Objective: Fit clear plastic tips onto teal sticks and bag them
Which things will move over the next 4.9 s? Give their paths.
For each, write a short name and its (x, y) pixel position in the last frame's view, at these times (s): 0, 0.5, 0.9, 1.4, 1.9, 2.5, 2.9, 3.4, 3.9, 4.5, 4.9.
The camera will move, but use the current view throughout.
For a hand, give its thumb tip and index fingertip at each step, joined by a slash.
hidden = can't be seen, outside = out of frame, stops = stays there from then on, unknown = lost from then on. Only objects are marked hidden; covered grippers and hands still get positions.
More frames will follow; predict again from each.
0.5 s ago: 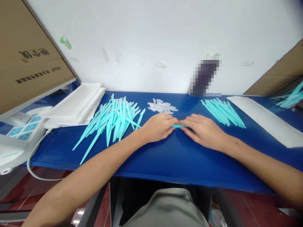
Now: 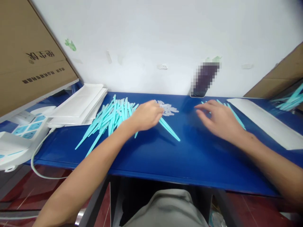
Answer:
pair of teal sticks: (168, 128) (131, 121) hidden hidden hidden hidden hidden hidden hidden hidden hidden
pair of teal sticks: hidden hidden hidden (191, 109) (186, 111) (185, 120) (185, 121) (183, 121) (180, 123) (181, 125) (180, 126)
left hand: (159, 114)/(156, 120) (126, 104)/(119, 107) (127, 106)/(124, 109) (147, 105)/(151, 102) (167, 123)/(170, 115) (165, 123)/(168, 124) (166, 123)/(168, 122) (167, 122)/(169, 123) (168, 122)/(168, 125) (167, 127)/(168, 126) (169, 129)/(167, 128)
right hand: (197, 112)/(194, 111) (214, 112)/(217, 119) (214, 111)/(215, 117) (198, 109)/(195, 112) (192, 112)/(188, 116) (190, 118)/(183, 117) (189, 122)/(182, 119) (188, 122)/(182, 118) (186, 124)/(179, 121) (186, 126)/(179, 124) (186, 127)/(179, 126)

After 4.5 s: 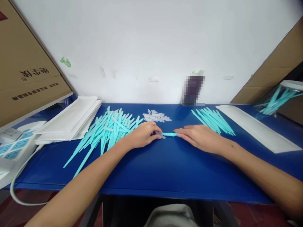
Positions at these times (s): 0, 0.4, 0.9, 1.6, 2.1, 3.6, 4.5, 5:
pair of teal sticks: hidden hidden hidden hidden hidden (196, 118) (186, 123) (189, 126)
left hand: (161, 137)/(162, 135) (163, 139)/(162, 137) (163, 138)/(163, 137) (162, 138)/(162, 137) (165, 139)/(163, 138) (155, 126)/(154, 130) (149, 127)/(150, 127) (153, 134)/(153, 137)
right hand: (179, 135)/(174, 133) (179, 136)/(173, 134) (180, 139)/(171, 134) (184, 137)/(172, 132) (176, 139)/(168, 134) (198, 121)/(196, 123) (191, 125)/(185, 124) (191, 127)/(185, 127)

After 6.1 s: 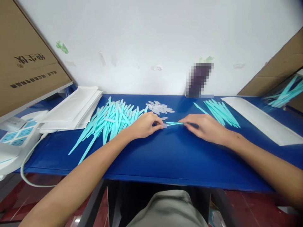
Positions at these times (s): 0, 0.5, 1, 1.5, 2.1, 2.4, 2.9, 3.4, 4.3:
pair of teal sticks: (180, 124) (181, 123) (181, 127) (179, 127) (182, 127) (182, 127) (179, 129) (178, 129) (180, 131)
left hand: (163, 127)/(164, 128) (165, 131)/(164, 128) (164, 130)/(163, 128) (165, 129)/(164, 129) (166, 130)/(165, 130) (166, 130)/(165, 130) (166, 130)/(164, 129) (167, 131)/(165, 130) (172, 122)/(166, 129)
right hand: (186, 124)/(178, 123) (186, 124)/(179, 123) (185, 126)/(178, 127) (184, 126)/(177, 125) (188, 125)/(181, 123) (187, 126)/(183, 127) (185, 129)/(180, 130) (182, 130)/(177, 130) (178, 131)/(170, 131)

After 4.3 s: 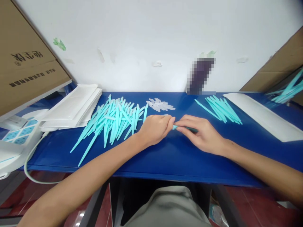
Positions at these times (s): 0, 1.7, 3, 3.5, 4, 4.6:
pair of teal sticks: hidden hidden (186, 112) (186, 113) (186, 114) (182, 121)
left hand: (173, 119)/(167, 127) (140, 97)/(138, 103) (167, 126)/(171, 127) (176, 127)/(172, 124) (172, 125)/(174, 124) (170, 124)/(175, 124)

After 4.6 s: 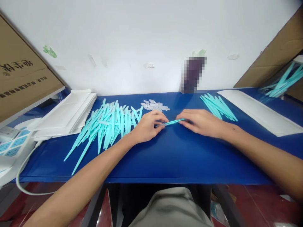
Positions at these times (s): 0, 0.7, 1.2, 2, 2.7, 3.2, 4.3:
pair of teal sticks: (177, 121) (176, 126) (173, 128) (174, 127) (114, 117) hidden hidden
left hand: (164, 126)/(169, 125) (164, 128)/(161, 127) (165, 131)/(164, 130) (168, 129)/(160, 131) (113, 95)/(108, 101) (114, 99)/(109, 105) (153, 120)/(144, 127)
right hand: (181, 122)/(176, 123) (179, 126)/(177, 129) (175, 129)/(170, 129) (176, 128)/(173, 129) (207, 102)/(211, 98) (211, 103)/(209, 101) (183, 114)/(177, 114)

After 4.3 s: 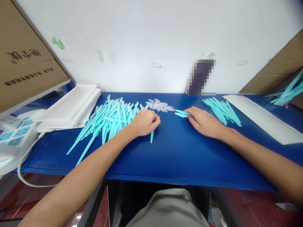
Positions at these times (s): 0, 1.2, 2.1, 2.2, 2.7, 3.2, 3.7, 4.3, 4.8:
clear plastic tip: hidden hidden hidden hidden (165, 117) (166, 117) (167, 119) (169, 124) (178, 127)
left hand: (158, 119)/(150, 125) (152, 109)/(144, 118) (156, 116)/(158, 117) (157, 118)/(160, 118) (163, 122)/(165, 121) (145, 115)/(148, 116) (164, 120)/(167, 118) (173, 133)/(170, 131) (170, 126)/(173, 124)

